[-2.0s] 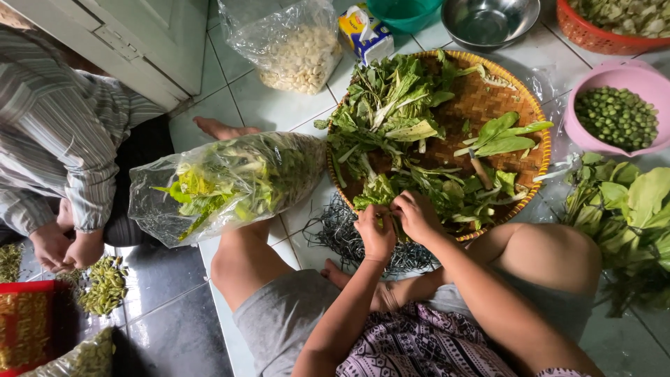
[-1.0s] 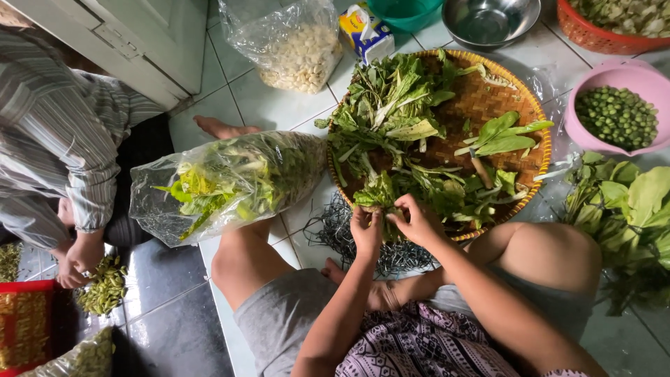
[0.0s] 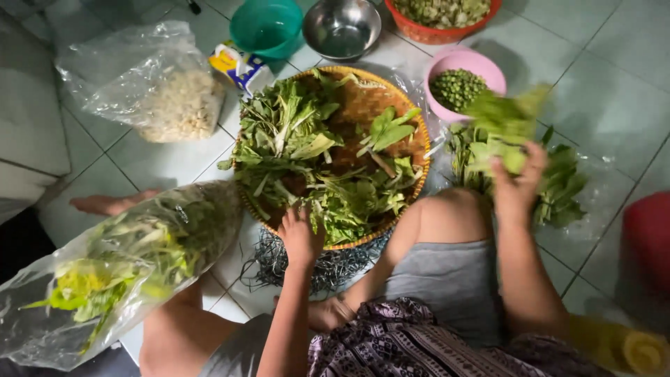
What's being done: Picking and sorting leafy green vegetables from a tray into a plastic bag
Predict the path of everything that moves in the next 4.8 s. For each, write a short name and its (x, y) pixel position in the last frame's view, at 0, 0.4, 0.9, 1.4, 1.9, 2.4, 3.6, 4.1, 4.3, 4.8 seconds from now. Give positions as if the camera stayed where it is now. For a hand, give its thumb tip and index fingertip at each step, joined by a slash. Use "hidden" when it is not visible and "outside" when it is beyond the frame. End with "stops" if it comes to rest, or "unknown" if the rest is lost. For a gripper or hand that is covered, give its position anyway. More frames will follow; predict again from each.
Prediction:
clear plastic bag of leafy greens: (126, 262) (126, 262) (126, 262) (126, 262) (126, 262) (126, 262) (126, 262) (126, 262) (126, 262) (9, 341)
bundle of broad green leaves: (502, 128) (562, 187) (525, 196) (525, 196) (525, 196) (525, 196) (525, 196) (525, 196) (525, 196) hidden
handful of pale green leaf scraps: (345, 209) (345, 209) (345, 209) (345, 209) (345, 209) (345, 209) (260, 211) (269, 222) (275, 229) (293, 211)
left hand: (321, 220)/(310, 205) (331, 223)/(325, 225) (311, 250)/(304, 241) (309, 260)/(299, 253) (312, 255)/(303, 249) (311, 249)/(305, 244) (310, 246)/(307, 244) (249, 264)/(238, 249) (138, 309)/(119, 319) (97, 318)/(99, 327)
right hand: (492, 157)/(530, 138) (540, 204)/(572, 195) (355, 195)/(357, 176) (372, 192)/(365, 184) (343, 211)/(342, 206) (372, 156)/(373, 157) (332, 245)/(315, 193) (334, 245)/(316, 191) (340, 235)/(319, 197) (333, 206)/(329, 172)

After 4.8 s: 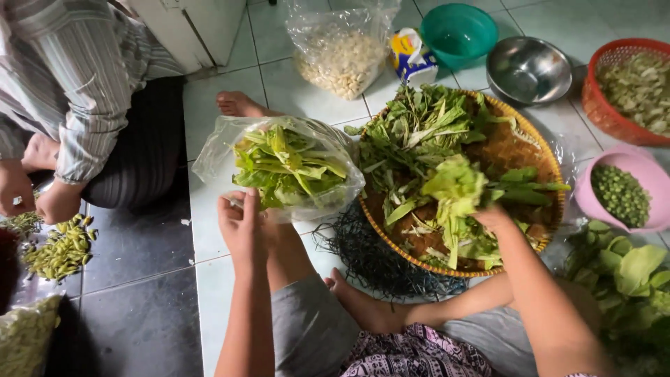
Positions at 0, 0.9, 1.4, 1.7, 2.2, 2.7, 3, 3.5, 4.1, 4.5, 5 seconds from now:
clear plastic bag of leafy greens: (285, 168) (299, 154) (309, 146) (284, 148) (315, 154) (307, 170) (301, 155) (295, 148) (290, 138) (292, 144) (293, 151)
handful of pale green leaf scraps: (455, 194) (510, 144) outside (309, 139) (317, 143) (285, 152) (279, 138) (291, 142) (281, 139) (283, 141) (292, 142)
small pale stem scrap: hidden hidden hidden hidden hidden hidden hidden (318, 234) (297, 233) (342, 217) (410, 191)
left hand: (251, 191)/(244, 199) (280, 164)/(297, 183) (291, 163)/(311, 183) (279, 166)/(303, 187) (295, 177)/(315, 198) (282, 165)/(300, 186) (261, 154)/(278, 166) (254, 147)/(274, 168) (237, 158)/(262, 178) (230, 165)/(256, 181) (290, 217)/(298, 211)
right hand: (437, 211)/(448, 180) (427, 180)/(429, 160) (372, 162)/(359, 127) (326, 159)/(301, 128) (312, 156)/(308, 155) (306, 140)/(298, 113) (318, 154)/(295, 124) (401, 210)/(395, 211) (303, 246)/(297, 238) (305, 254)/(305, 252) (398, 185)/(396, 182)

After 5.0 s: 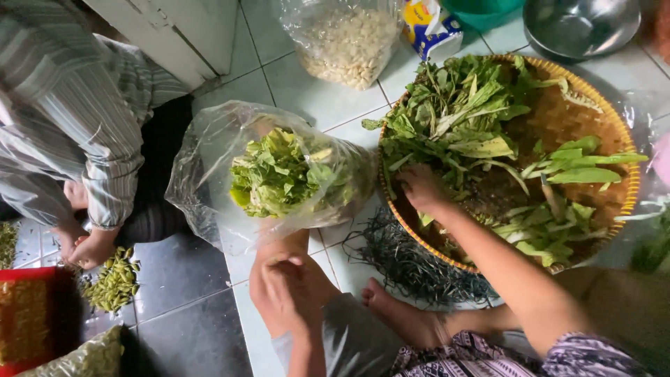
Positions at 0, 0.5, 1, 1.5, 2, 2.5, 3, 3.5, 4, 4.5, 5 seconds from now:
small wooden-handled knife: (551, 196) (551, 196) (551, 196) (551, 196) (551, 196) (551, 196) (547, 203) (544, 210) (617, 182) (595, 184) (592, 182)
small pale stem scrap: (416, 207) (513, 159) (578, 182) hidden hidden hidden hidden hidden hidden hidden hidden
narrow light green leaf: hidden hidden hidden hidden hidden (447, 189) (435, 165) (444, 188) (458, 185) hidden hidden
left hand: (280, 268)/(289, 258) (400, 254)/(405, 253) (517, 226)/(515, 211) (427, 180)/(430, 159) (479, 240)/(480, 238) (450, 201)/(457, 204) (448, 180)/(440, 163) (459, 203)/(455, 192) (483, 209)/(490, 196) (464, 179)/(446, 165) (424, 178)/(415, 167)
right hand: (407, 192)/(405, 189) (490, 171)/(493, 161) (550, 193)/(560, 195) (564, 193)/(576, 186) (546, 216)/(561, 206) (510, 250)/(509, 231) (545, 221)/(542, 216) (537, 213)/(536, 212) (601, 199)/(619, 166) (568, 192)/(578, 176) (562, 190)/(568, 173)

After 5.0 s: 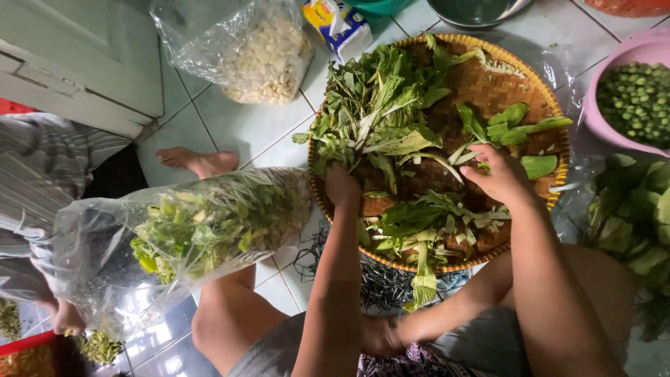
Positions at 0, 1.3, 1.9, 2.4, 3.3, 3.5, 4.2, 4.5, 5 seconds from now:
small wooden-handled knife: (484, 162) (504, 173) (504, 173) (504, 173) (469, 165) (445, 177) (411, 213) (407, 216) (445, 190)
green leaf with thick white stalk: (382, 162) (379, 131) (405, 171) (391, 173) (390, 191) (385, 192) (390, 198) (393, 203) (396, 218)
left hand: (350, 178)/(339, 169) (386, 148)/(388, 152) (423, 199)/(416, 187) (410, 196)/(405, 190) (389, 210)/(387, 201) (384, 209)/(383, 203) (381, 207)/(385, 206) (382, 210)/(387, 214) (374, 239)/(379, 231)
right hand: (464, 173)/(472, 151) (451, 169)/(453, 151) (428, 177)/(426, 174) (427, 187)/(426, 186) (460, 176)/(469, 153) (457, 164)/(451, 160) (402, 208)/(395, 196) (396, 214)/(394, 212) (403, 228)/(422, 211)

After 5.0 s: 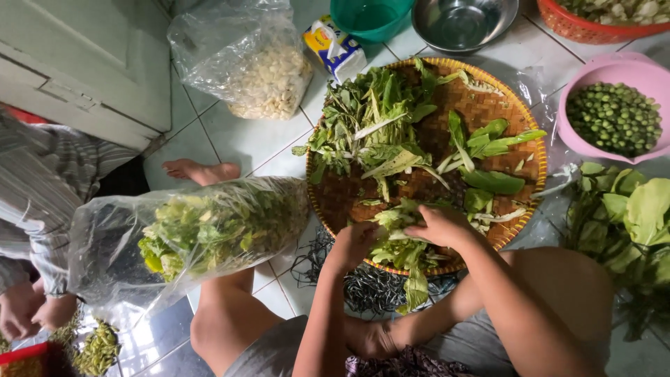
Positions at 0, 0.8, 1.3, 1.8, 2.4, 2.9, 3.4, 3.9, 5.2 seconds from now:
small wooden-handled knife: (441, 190) (497, 150) (411, 184) (430, 181) (404, 207) (394, 214) (389, 225) (383, 218) (490, 148)
long crinkled green leaf: (397, 162) (406, 163) (363, 192) (382, 180) (354, 199) (349, 218) (349, 246) (350, 270) (499, 122)
left hand: (375, 237)/(380, 230) (392, 168)/(389, 158) (367, 190)/(367, 190) (386, 213)/(376, 202) (377, 192)/(373, 193) (380, 199)/(376, 205) (376, 214)/(374, 216) (372, 237)/(370, 237) (341, 168)/(337, 157)
right hand: (402, 228)/(420, 213) (472, 160)/(486, 140) (398, 195)/(396, 178) (412, 194)/(411, 188) (398, 192)/(390, 188) (386, 201)/(380, 197) (379, 209)/(376, 214) (375, 216)/(377, 217) (477, 150)/(491, 132)

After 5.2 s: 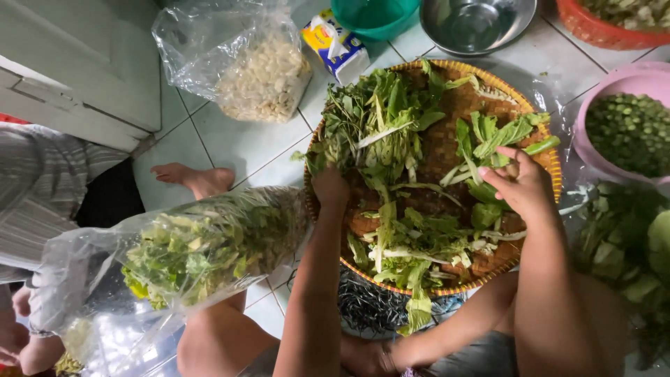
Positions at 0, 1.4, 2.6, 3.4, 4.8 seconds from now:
small wooden-handled knife: (498, 173) (475, 192) (480, 194) (469, 193) (498, 157)
left hand: (336, 179)/(332, 168) (346, 162)/(323, 160) (344, 167)/(331, 146) (362, 238)/(368, 216) (408, 301)/(412, 289)
right hand: (483, 172)/(498, 151) (454, 199)/(466, 180) (460, 200)/(471, 180) (459, 204)/(467, 188) (491, 234)/(491, 193)

